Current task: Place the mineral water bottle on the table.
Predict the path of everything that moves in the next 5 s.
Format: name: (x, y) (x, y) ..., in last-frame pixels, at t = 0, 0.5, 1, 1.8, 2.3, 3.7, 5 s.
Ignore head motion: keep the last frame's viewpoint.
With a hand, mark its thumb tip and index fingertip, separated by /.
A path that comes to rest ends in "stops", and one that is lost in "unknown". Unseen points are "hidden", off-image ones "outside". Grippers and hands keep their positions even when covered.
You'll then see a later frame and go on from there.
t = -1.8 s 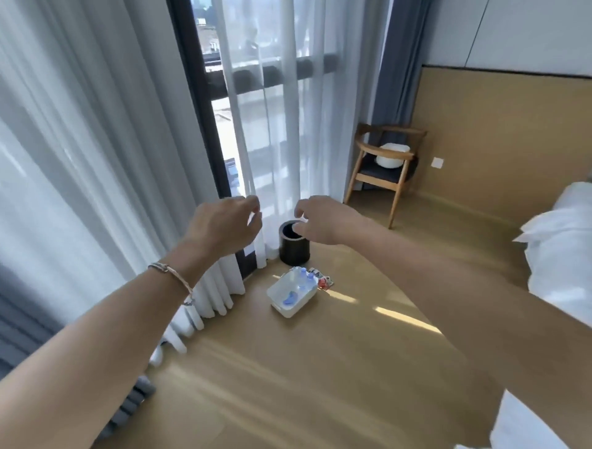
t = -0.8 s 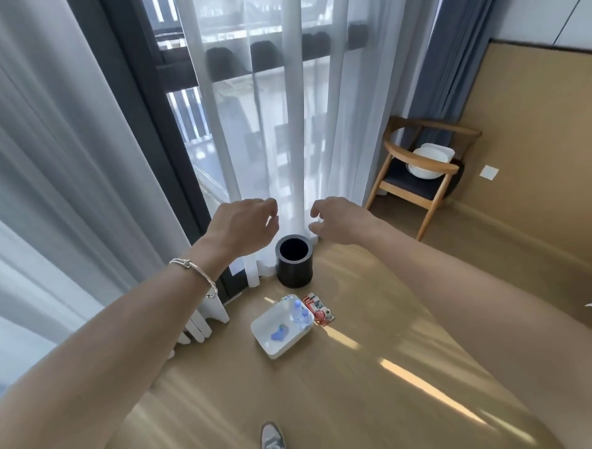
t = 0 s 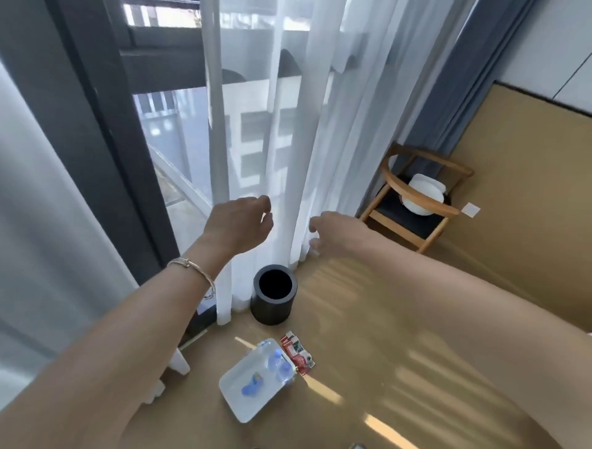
clear water bottle with blue cap: (285, 370) (285, 370) (285, 370) (285, 370) (285, 370) (250, 343) outside
clear water bottle with blue cap: (276, 359) (276, 359) (276, 359) (276, 359) (276, 359) (255, 334) outside
left hand: (268, 208)/(265, 206) (200, 256)/(199, 257) (251, 345)/(252, 348) (268, 369)/(266, 370) (287, 368)/(280, 361) (249, 341)/(245, 337) outside
right hand: (316, 237)/(316, 232) (253, 261)/(252, 256) (278, 323)/(275, 323) (282, 350)/(278, 349) (277, 352)/(272, 348) (254, 328)/(254, 326) outside

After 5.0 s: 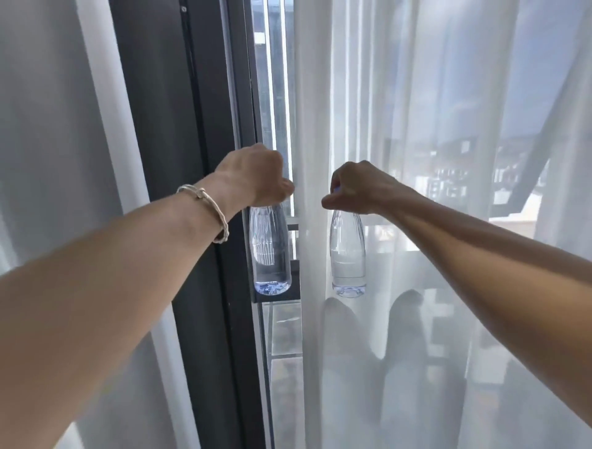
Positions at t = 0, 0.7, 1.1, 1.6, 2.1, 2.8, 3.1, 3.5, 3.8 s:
clear water bottle with blue cap: (269, 243) (275, 243) (318, 274) (298, 314) outside hidden hidden hidden hidden
clear water bottle with blue cap: (348, 248) (351, 246) (405, 280) (396, 322) (323, 385) hidden hidden hidden hidden
left hand: (283, 175)/(266, 185) (289, 167)/(271, 177) (326, 198)/(311, 206) (314, 237)/(297, 248) (80, 277)/(5, 321) unknown
right hand: (330, 199)/(337, 202) (337, 191)/(348, 192) (379, 226)/(383, 225) (375, 275)/(375, 270) (278, 294)/(288, 280) unknown

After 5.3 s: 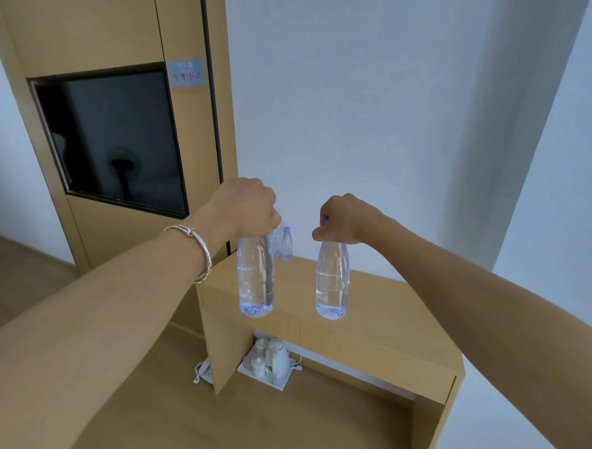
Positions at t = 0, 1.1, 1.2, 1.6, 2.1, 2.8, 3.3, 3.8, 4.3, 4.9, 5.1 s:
clear water bottle with blue cap: (255, 270) (268, 217) (265, 213) (249, 210) (274, 223) (299, 225) (298, 234) (299, 240) (297, 244) stops
clear water bottle with blue cap: (332, 275) (306, 219) (300, 214) (279, 220) (295, 225) (320, 228) (317, 236) (312, 242) stops
left hand: (271, 203)/(255, 212) (272, 184)/(264, 189) (270, 181)/(262, 186) (265, 183)/(257, 187) (290, 210)/(282, 205) (299, 217)/(303, 217) (299, 224)/(303, 227) (300, 232)/(304, 235) (299, 236)/(304, 239) stops
right hand: (319, 231)/(329, 229) (296, 200)/(302, 202) (292, 194)/(297, 196) (278, 205)/(285, 206) (292, 218)/(299, 217) (322, 224)/(320, 223) (319, 232)/(318, 231) (315, 238)/(314, 238) stops

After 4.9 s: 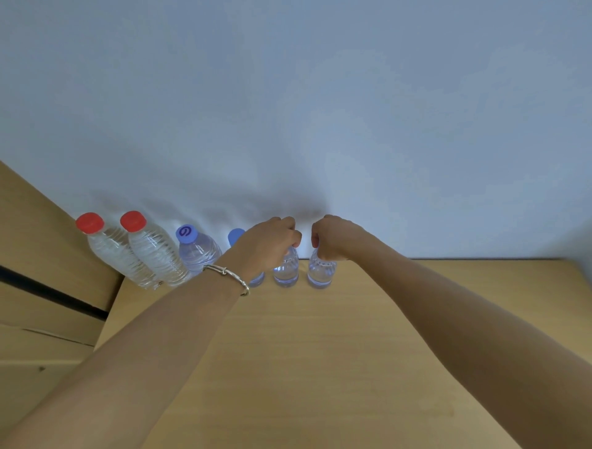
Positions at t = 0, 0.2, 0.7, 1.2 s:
left hand: (282, 243)/(292, 240) (278, 244)/(290, 240) (280, 248)/(296, 234) (266, 226)/(270, 206)
right hand: (326, 245)/(318, 241) (324, 247)/(317, 242) (326, 245)/(317, 241) (307, 233)/(310, 222)

